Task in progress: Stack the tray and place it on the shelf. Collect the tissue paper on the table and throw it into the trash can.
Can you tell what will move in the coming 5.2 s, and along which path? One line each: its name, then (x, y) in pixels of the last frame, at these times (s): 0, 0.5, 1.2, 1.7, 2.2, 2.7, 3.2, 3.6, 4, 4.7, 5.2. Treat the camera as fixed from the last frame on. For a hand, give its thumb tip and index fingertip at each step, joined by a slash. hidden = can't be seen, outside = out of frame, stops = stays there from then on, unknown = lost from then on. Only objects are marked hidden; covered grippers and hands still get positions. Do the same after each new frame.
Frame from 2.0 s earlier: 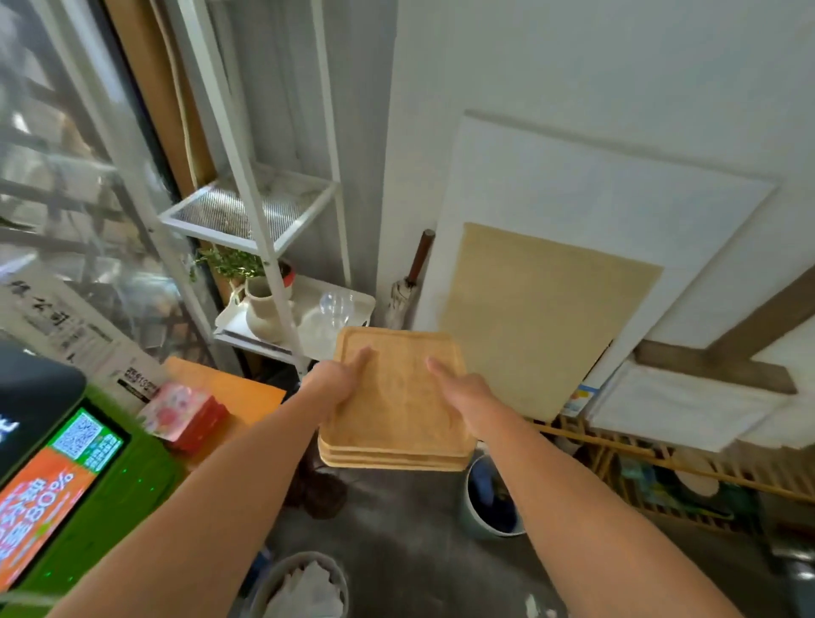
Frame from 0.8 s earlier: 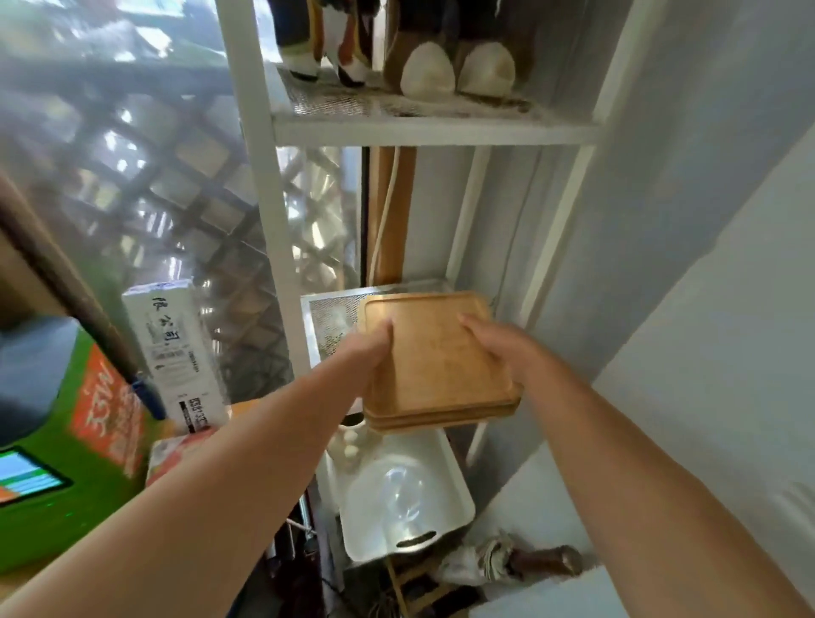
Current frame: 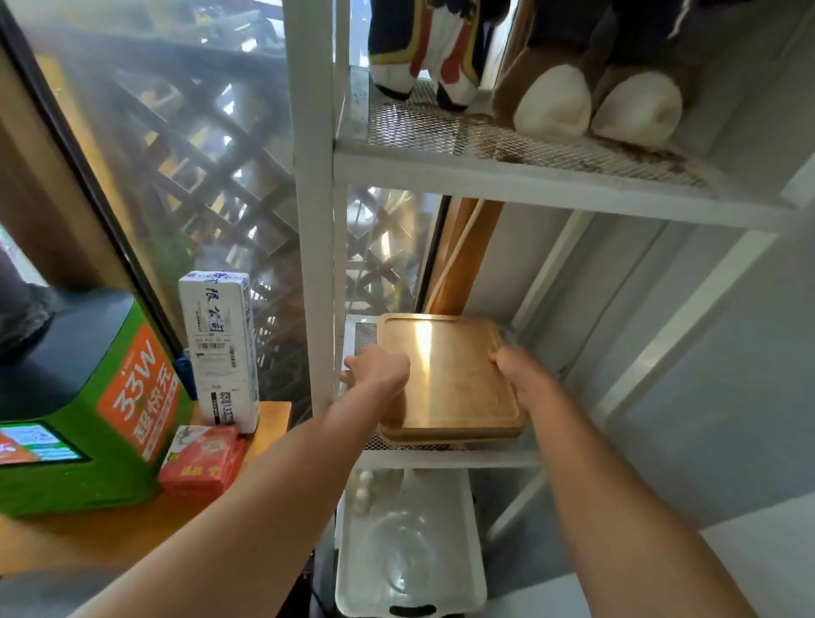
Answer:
stack of wooden trays: (448, 377) (446, 378) (442, 377) (429, 368) stops
left hand: (396, 355)/(378, 364) (399, 348)/(378, 359) (405, 410)/(378, 403) (338, 534)/(338, 535) outside outside outside outside outside outside outside
right hand: (488, 349)/(489, 352) (486, 352)/(487, 364) (491, 411)/(508, 409) (427, 532)/(440, 558) outside outside outside outside outside outside outside

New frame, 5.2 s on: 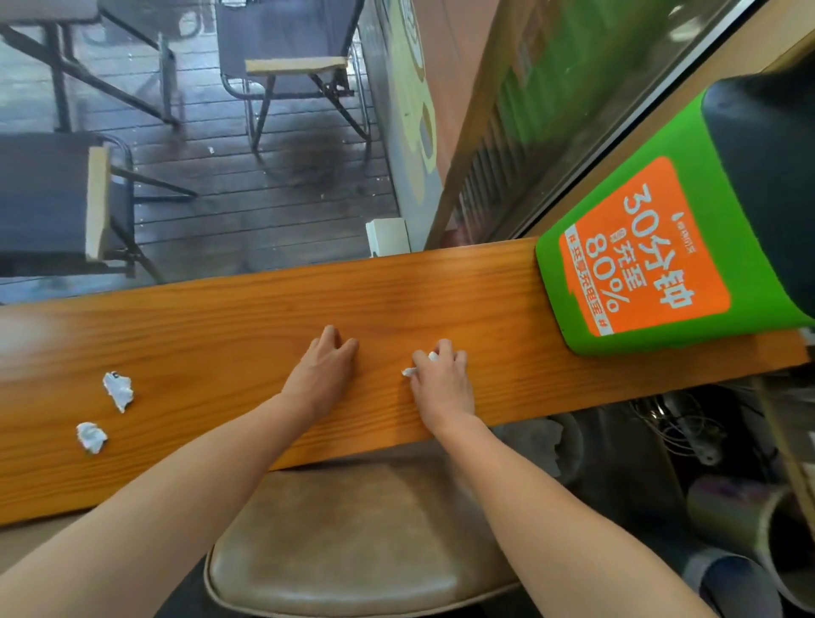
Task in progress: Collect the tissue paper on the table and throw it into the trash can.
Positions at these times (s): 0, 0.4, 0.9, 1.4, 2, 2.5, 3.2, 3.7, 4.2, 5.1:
left hand: (348, 359)/(353, 352) (302, 367)/(316, 360) (137, 428)/(144, 436) (86, 437)/(68, 422) (94, 436)/(86, 431) (76, 442)/(86, 448) (501, 581)/(504, 578) outside (662, 523)/(682, 515) (565, 452)/(566, 434)
right hand: (415, 366)/(418, 362) (408, 360)/(403, 360) (224, 379)/(207, 399) (107, 406)/(99, 372) (118, 403)/(115, 399) (120, 392)/(139, 390) (543, 574)/(545, 573) outside (686, 561)/(695, 546) (557, 464)/(573, 451)

